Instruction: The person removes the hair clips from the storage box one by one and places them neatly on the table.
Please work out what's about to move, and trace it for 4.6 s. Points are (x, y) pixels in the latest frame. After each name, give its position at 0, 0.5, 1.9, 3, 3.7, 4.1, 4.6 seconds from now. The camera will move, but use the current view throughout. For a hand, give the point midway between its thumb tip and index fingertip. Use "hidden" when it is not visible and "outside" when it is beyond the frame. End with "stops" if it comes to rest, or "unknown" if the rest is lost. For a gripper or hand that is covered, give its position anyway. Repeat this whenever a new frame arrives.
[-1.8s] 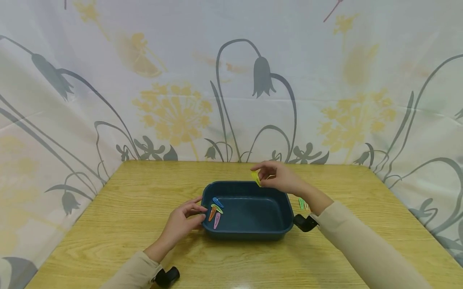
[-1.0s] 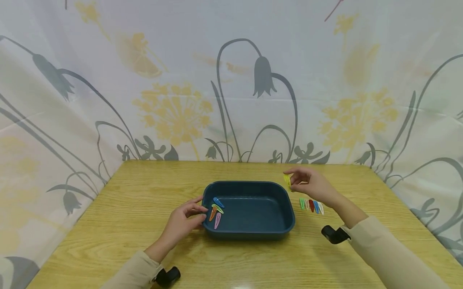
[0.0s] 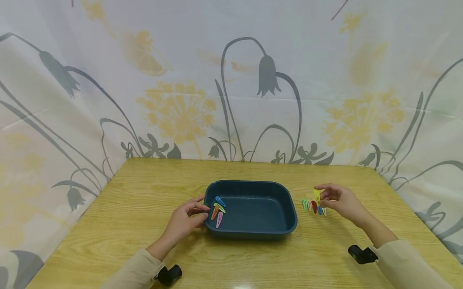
yellow hair clip: (318, 197) (328, 203) (328, 210) stops
right hand: (317, 193) (327, 199) (329, 207) (320, 186) (296, 178) (282, 176) (266, 178)

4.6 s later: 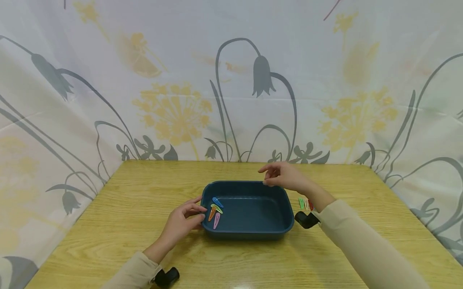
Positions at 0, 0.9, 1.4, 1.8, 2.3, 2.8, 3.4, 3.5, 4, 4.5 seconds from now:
blue hair clip: (218, 202) (218, 202) (218, 202) (218, 202) (217, 203) (218, 203) (220, 191) (221, 189) (231, 181) (251, 176)
right hand: (263, 178) (236, 187) (227, 194) (223, 199) (220, 202) (222, 202) (222, 190) (223, 188) (232, 181) (252, 175)

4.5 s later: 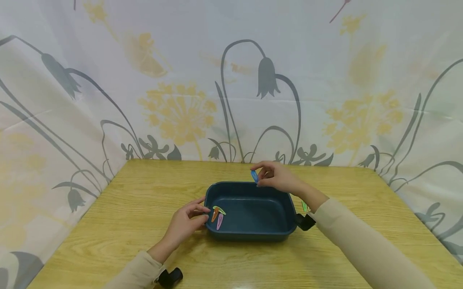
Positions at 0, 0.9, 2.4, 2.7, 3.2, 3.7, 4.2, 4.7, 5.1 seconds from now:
blue hair clip: (255, 177) (288, 175) (329, 193) (334, 199) (336, 206) (334, 209) stops
right hand: (255, 176) (287, 174) (328, 191) (333, 196) (335, 204) (333, 207) (333, 208) (336, 200) (334, 189)

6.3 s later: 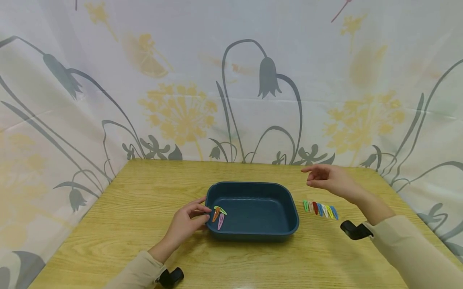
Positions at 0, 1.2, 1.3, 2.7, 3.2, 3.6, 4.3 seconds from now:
right hand: (305, 177) (274, 175) (271, 176) (229, 199) (223, 206) (223, 206) (232, 208)

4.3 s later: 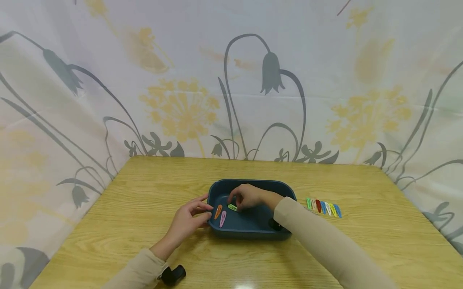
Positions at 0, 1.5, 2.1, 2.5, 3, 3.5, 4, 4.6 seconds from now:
light green hair clip: (232, 207) (257, 184) (276, 183) (289, 184) (303, 189) (317, 194) (336, 204) (343, 207)
right hand: (234, 206) (258, 183) (277, 181) (291, 184) (303, 188) (318, 194) (337, 201) (344, 205)

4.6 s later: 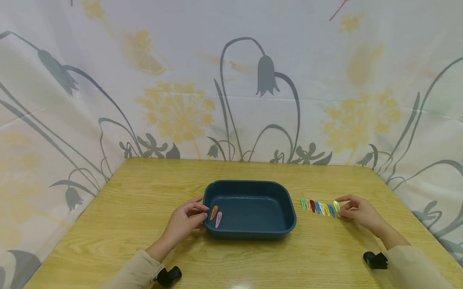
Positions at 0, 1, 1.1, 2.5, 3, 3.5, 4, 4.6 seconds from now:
right hand: (337, 205) (337, 209) (337, 209) (314, 183) (300, 180) (284, 179) (269, 179) (252, 184)

